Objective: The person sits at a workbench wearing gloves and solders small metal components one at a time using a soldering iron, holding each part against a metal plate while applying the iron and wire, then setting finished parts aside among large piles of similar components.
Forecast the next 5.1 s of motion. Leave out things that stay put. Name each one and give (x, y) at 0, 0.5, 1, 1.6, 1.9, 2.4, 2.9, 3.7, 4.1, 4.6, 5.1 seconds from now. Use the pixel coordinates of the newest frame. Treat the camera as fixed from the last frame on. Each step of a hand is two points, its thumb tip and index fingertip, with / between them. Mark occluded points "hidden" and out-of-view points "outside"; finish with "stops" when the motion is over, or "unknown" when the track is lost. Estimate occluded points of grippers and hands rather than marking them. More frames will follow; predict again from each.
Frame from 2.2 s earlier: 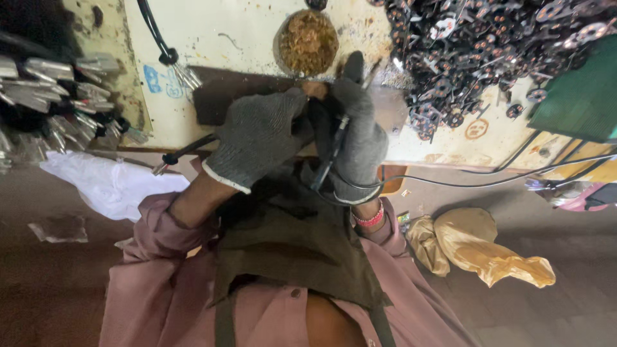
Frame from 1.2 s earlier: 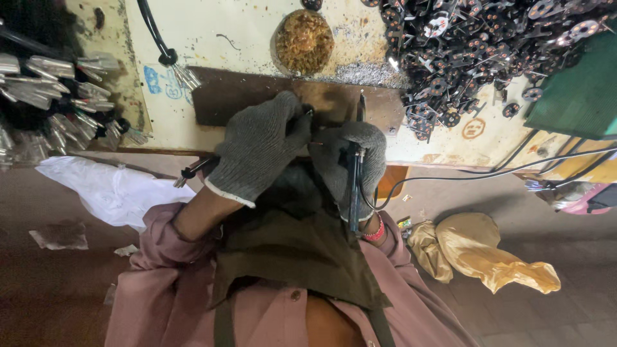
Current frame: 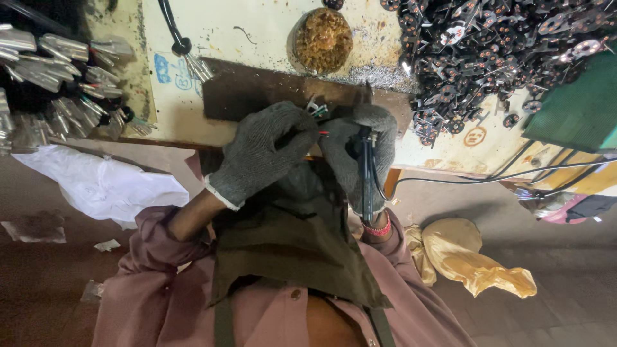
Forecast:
soldering iron: (366, 159) (386, 159) (358, 153) (353, 151) (351, 147) (374, 182) (349, 175) (353, 173) (349, 171) (351, 169) (438, 178)
black cable with metal terminals: (318, 130) (285, 33) (305, 131) (203, 152) (211, 153) (207, 150) (209, 148) (201, 140) stops
small black disc with metal pin: (315, 108) (315, 108) (315, 108) (326, 107) (330, 102) (324, 110) (324, 100) hidden hidden hidden (325, 107)
left hand: (309, 137)/(306, 129) (278, 45)/(272, 46) (297, 133)/(295, 124) (305, 123)/(305, 110) (313, 117)/(309, 108) (310, 121)/(309, 101) (313, 120)/(309, 107) (314, 120)/(309, 103) (313, 124)/(310, 105) (312, 121)/(309, 101) (312, 117)/(306, 108)
right hand: (325, 145)/(356, 121) (349, 134)/(384, 126) (327, 131)/(337, 116) (352, 122)/(343, 109) (321, 129)/(336, 105) (349, 128)/(336, 118) (338, 154)/(334, 145) (343, 162)/(349, 149) (322, 156)/(330, 145) (326, 150)/(336, 138) (397, 140)/(410, 134)

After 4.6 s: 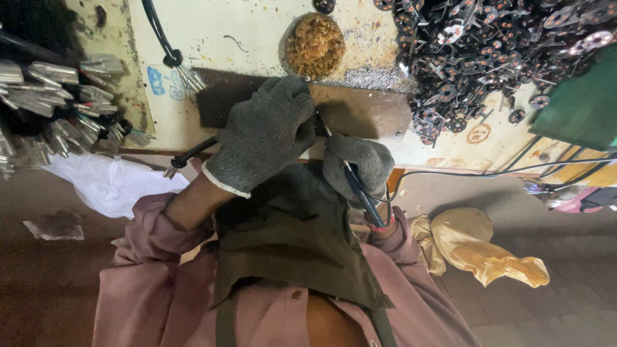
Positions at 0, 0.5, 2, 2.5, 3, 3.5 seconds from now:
soldering iron: (349, 173) (438, 182) (327, 164) (375, 183) (343, 164) (387, 175)
black cable with metal terminals: (201, 147) (202, 148) (172, 162) (204, 156) (208, 154) (327, 91)
small black disc with metal pin: hidden (316, 115) (282, 117) (317, 129) hidden hidden
left hand: (309, 125)/(305, 106) (309, 122)/(303, 113) (272, 113)/(263, 116) (305, 127)/(300, 121) (312, 139)/(307, 122) (285, 115)/(282, 98)
right hand: (324, 155)/(333, 143) (396, 143)/(409, 137) (327, 140)/(334, 124) (357, 172)/(362, 155) (330, 144)/(330, 133) (388, 132)/(390, 125)

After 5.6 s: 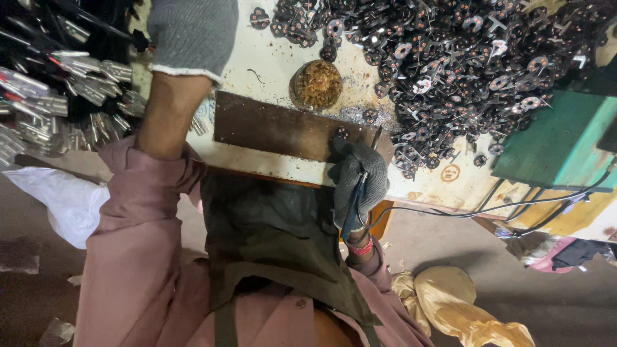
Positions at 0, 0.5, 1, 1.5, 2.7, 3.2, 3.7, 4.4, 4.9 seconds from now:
soldering iron: (360, 188) (366, 182) (359, 187) (362, 195) (371, 194) (381, 188) (368, 188) stops
black cable with metal terminals: (198, 123) (296, 127) (312, 161) (305, 162) (312, 176) (303, 162) (315, 163) (314, 171) (292, 108)
left hand: outside (286, 134)/(283, 121) (296, 167)/(297, 151) (296, 169)/(294, 158) (299, 184)/(305, 175) (293, 169)/(292, 158) (307, 173)/(306, 162) (305, 178)/(303, 172) (291, 112)/(282, 112)
right hand: (351, 158)/(357, 149) (341, 159)/(355, 152) (320, 167)/(336, 157) (314, 171)/(324, 155) (327, 177)/(364, 159) (337, 173)/(369, 155) (325, 173)/(335, 158) (330, 168)/(341, 164) (346, 151)/(369, 150)

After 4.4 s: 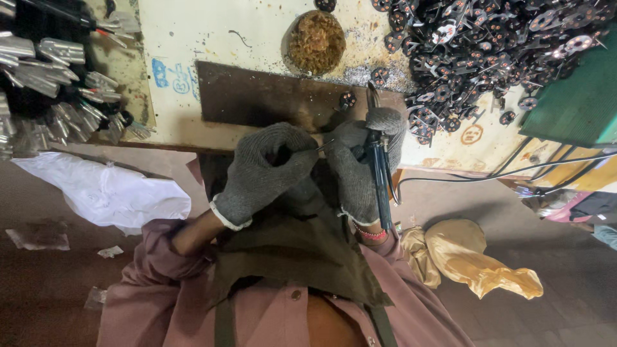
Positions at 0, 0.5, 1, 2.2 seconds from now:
soldering iron: (378, 159) (380, 161) (364, 144) (346, 176)
black cable with metal terminals: (318, 148) (286, 79) (286, 112) (310, 111)
small black disc with metal pin: (347, 99) (347, 99) (327, 106) (314, 103)
left hand: (308, 155)/(306, 149) (285, 81)/(275, 82) (278, 112)/(274, 106) (308, 116)/(296, 113)
right hand: (335, 141)/(348, 136) (352, 120)/(379, 119) (333, 115)/(355, 108) (331, 160)/(337, 146)

